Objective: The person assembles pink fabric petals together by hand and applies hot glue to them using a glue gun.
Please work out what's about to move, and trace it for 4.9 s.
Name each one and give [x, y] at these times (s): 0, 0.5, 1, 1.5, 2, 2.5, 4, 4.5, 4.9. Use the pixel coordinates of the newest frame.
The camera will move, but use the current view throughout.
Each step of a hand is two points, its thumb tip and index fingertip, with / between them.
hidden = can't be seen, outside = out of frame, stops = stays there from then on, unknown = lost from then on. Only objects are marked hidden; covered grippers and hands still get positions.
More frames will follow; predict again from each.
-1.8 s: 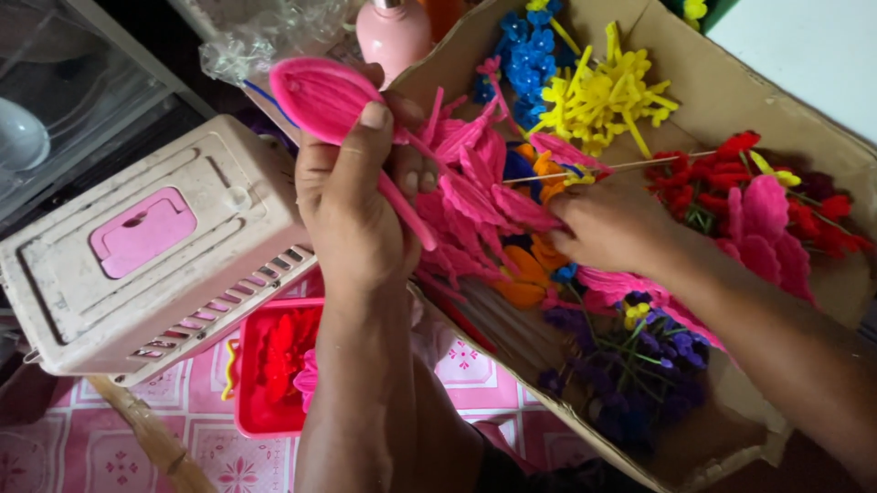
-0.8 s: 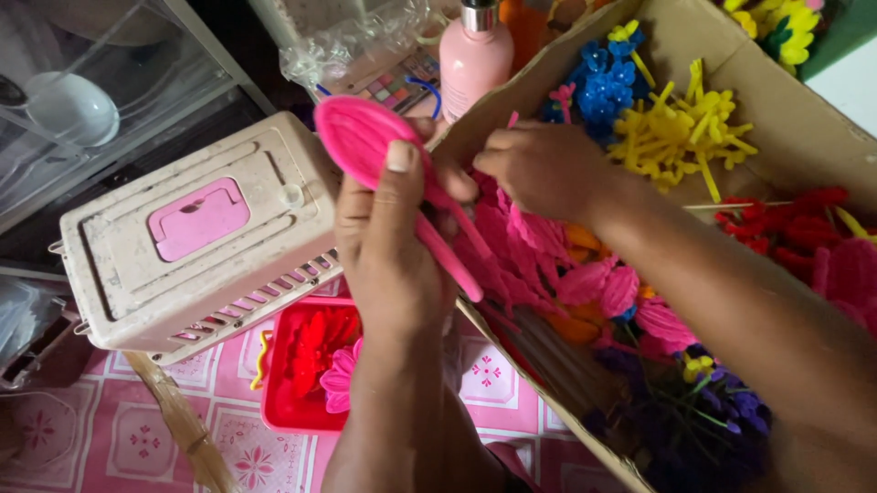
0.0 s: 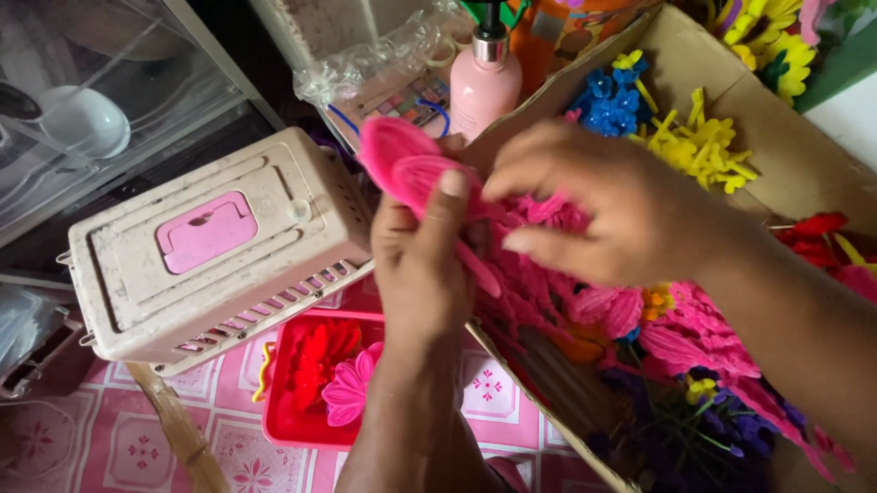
bunch of pink fabric petals: [422, 178] [386, 190] [406, 185] [412, 175] [413, 176] [472, 181] [546, 196] [483, 194] [415, 194]
left hand: [461, 178]/[460, 147] [396, 185]/[406, 136] [420, 175]/[450, 151] [447, 173]/[443, 185] [448, 172]/[443, 182] [503, 180]/[524, 174] [572, 198]/[542, 152] [522, 185]/[477, 123] [452, 164]/[409, 125]
right hand: [519, 214]/[499, 181] [481, 210]/[483, 218] [559, 139]/[569, 133] [549, 193]/[564, 195] [550, 204]/[559, 191] [627, 164]/[609, 148] [607, 160]/[623, 180] [577, 180]/[571, 192] [538, 285]/[520, 217]

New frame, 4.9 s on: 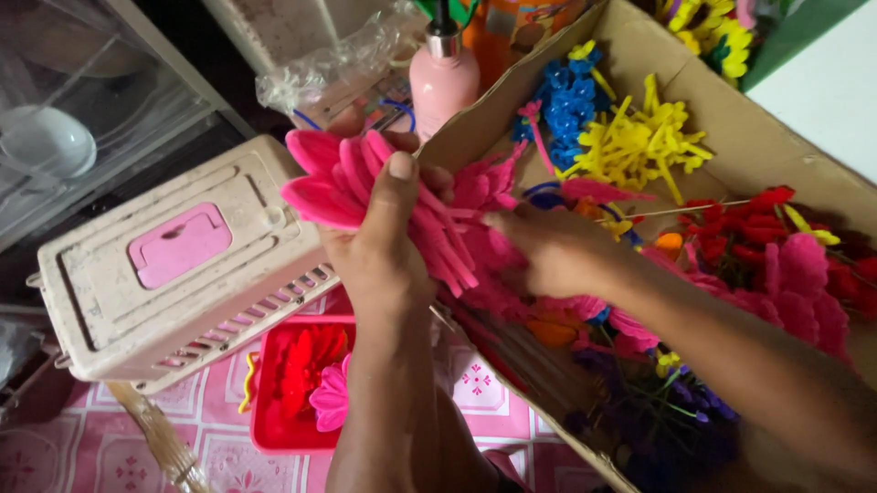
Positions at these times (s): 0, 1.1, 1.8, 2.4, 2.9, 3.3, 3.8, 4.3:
bunch of pink fabric petals: [370, 189] [363, 191] [358, 186] [386, 181] [360, 182] [329, 191] [464, 227] [516, 236]
left hand: [401, 157]/[360, 122] [399, 162]/[354, 121] [391, 161]/[356, 129] [423, 172]/[414, 129] [376, 168]/[363, 133] [349, 176]/[341, 136] [483, 219]/[492, 160] [541, 220]/[549, 164]
right hand: [508, 275]/[488, 209] [486, 291]/[463, 256] [470, 266]/[476, 274] [513, 177]/[497, 170] [484, 235]/[481, 221] [549, 233]/[528, 204] [548, 167]/[534, 158] [613, 154]/[610, 145]

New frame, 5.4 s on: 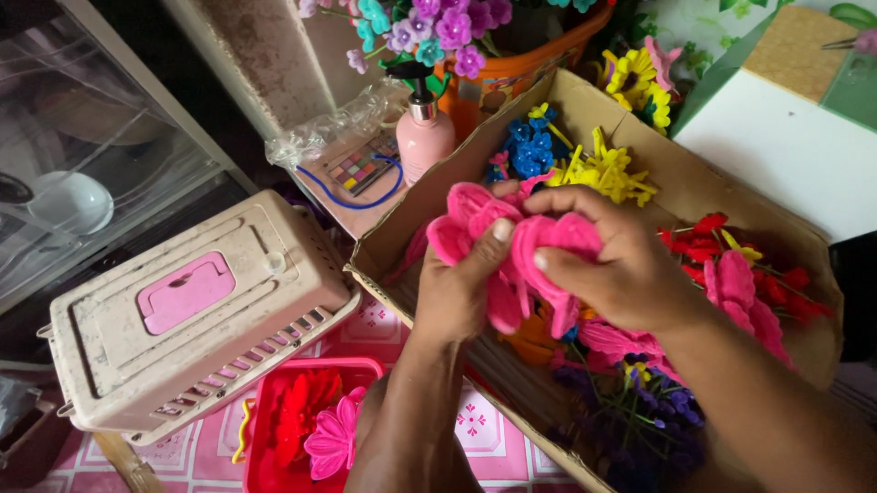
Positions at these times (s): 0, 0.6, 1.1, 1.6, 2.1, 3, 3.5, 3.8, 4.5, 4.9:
bunch of pink fabric petals: [514, 246] [525, 235] [532, 237] [498, 257] [619, 345] hidden hidden hidden hidden hidden
pink fabric petal: hidden hidden hidden hidden hidden [643, 302] [609, 311] [639, 301] [654, 289] [618, 255]
left hand: [512, 216]/[515, 191] [490, 217]/[488, 185] [381, 206]/[447, 168] [480, 214]/[506, 184] [618, 375]/[625, 292] [627, 298]/[608, 311] [610, 282]/[619, 269] [636, 310]/[642, 303] [652, 308]/[648, 309] [613, 279]/[603, 279]
right hand: [547, 262]/[536, 214] [588, 216]/[591, 194] [641, 211]/[631, 191] [711, 234]/[702, 207] [621, 324]/[600, 320] [661, 344]/[650, 337] [639, 346]/[618, 336] [667, 361]/[633, 381] [635, 370]/[638, 403] outside

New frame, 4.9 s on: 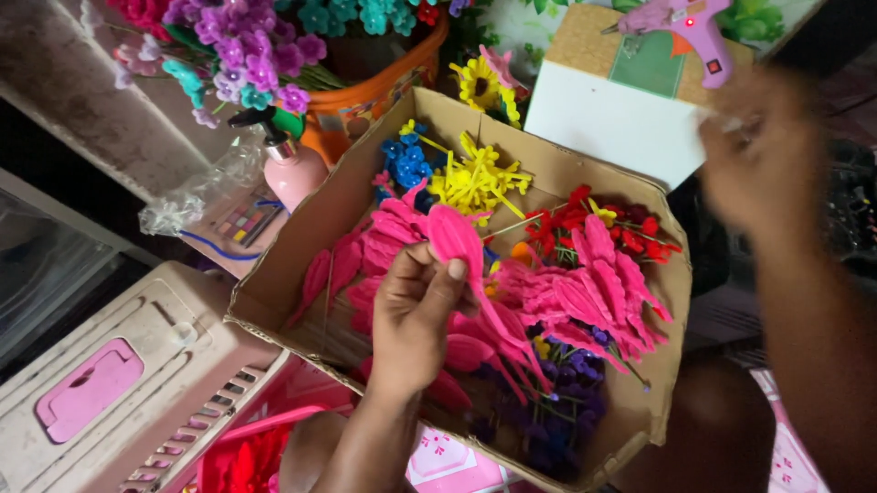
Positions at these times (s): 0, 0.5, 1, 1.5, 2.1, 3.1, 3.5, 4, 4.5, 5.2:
pink hot glue gun: [688, 23] [724, 24] [648, 302] [606, 303] [608, 317] [605, 316] [606, 312] [610, 312] [618, 312] [625, 308]
pink fabric petal: [456, 244] [464, 242] [470, 247] [480, 252] [486, 252] [485, 251] [487, 251] [492, 255] stops
left hand: [457, 266]/[450, 269] [463, 262]/[458, 251] [467, 268]/[461, 258] [475, 273]/[478, 265] [477, 273]/[487, 263] [475, 272]/[486, 261] [477, 274]/[489, 254] [481, 276]/[492, 259] [482, 277]/[494, 258] [484, 279]/[494, 265]
right hand: [707, 111]/[716, 94] [714, 47]/[711, 30] [654, 335]/[624, 288] [625, 353]/[611, 327] [623, 366]/[610, 316] [617, 359]/[606, 324] [616, 353]/[606, 322] [616, 351]/[611, 330] [623, 351]/[611, 312] [634, 343]/[622, 299]

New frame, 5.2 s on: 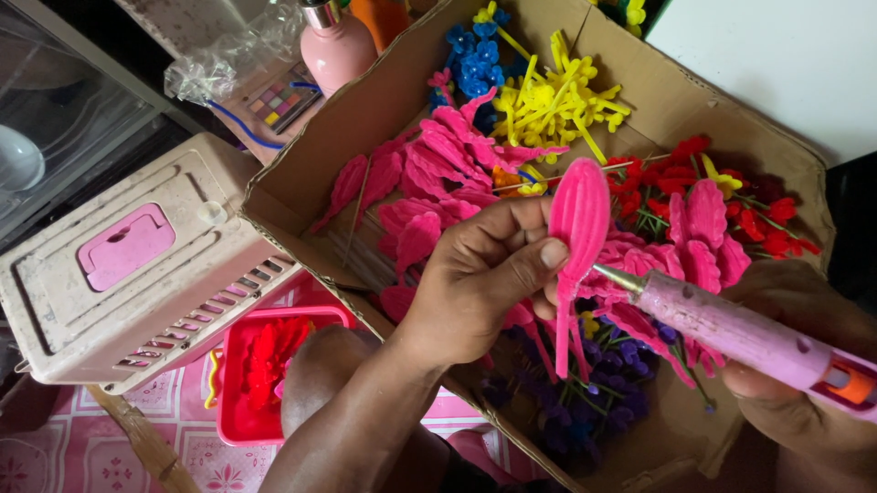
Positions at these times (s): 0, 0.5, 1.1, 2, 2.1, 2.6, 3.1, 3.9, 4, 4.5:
pink hot glue gun: [763, 344] [769, 342] [778, 332] [770, 338] [764, 344] [764, 348] outside outside stops
pink fabric petal: [580, 220] [581, 223] [590, 231] [585, 227] [587, 226] [587, 227] [595, 249] [524, 189] [512, 174] [491, 202]
left hand: [558, 249]/[574, 231] [562, 252]/[579, 225] [568, 261]/[589, 223] [565, 258]/[585, 219] [565, 257]/[586, 220] [566, 258]/[589, 223] [575, 268]/[598, 257] [512, 217]/[524, 192] [502, 206]/[504, 188] [471, 231]/[483, 212]
right hand: [736, 373]/[734, 309] [746, 373]/[736, 311] [766, 370]/[774, 301] [754, 375]/[762, 304] [744, 377]/[730, 320] [740, 378]/[744, 320] outside outside [701, 217]/[698, 193] [584, 244]/[576, 239]

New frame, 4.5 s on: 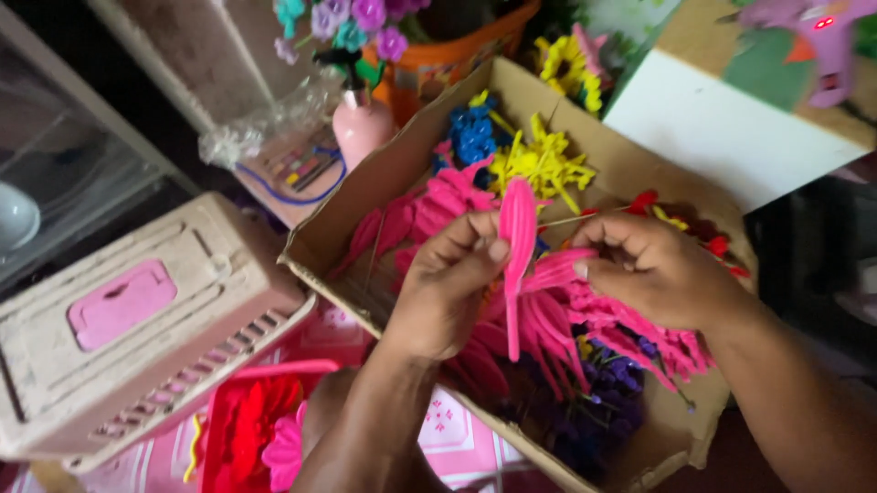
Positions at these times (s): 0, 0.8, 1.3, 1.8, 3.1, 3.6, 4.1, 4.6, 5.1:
pink fabric petal: [518, 227] [545, 258] [528, 226] [523, 221] [542, 231] [542, 234] [542, 239] [540, 241] [536, 250]
pink fabric petal: [559, 268] [597, 235] [632, 208] [593, 228] [592, 232] [595, 234] [595, 238] [589, 241] [576, 247]
left hand: [504, 249]/[512, 235] [529, 275]/[555, 252] [512, 244]/[522, 226] [522, 236]/[515, 225] [547, 248]/[538, 240] [548, 253]/[541, 245] [553, 257]/[542, 250] [553, 260]/[547, 248] [552, 261]/[554, 259]
right hand: [577, 268]/[570, 264] [596, 262]/[573, 254] [624, 225]/[625, 226] [585, 251]/[586, 251] [582, 255]/[585, 255] [581, 256]/[587, 259] [583, 258]/[592, 263] [580, 264]/[588, 269] [575, 275]/[583, 278]

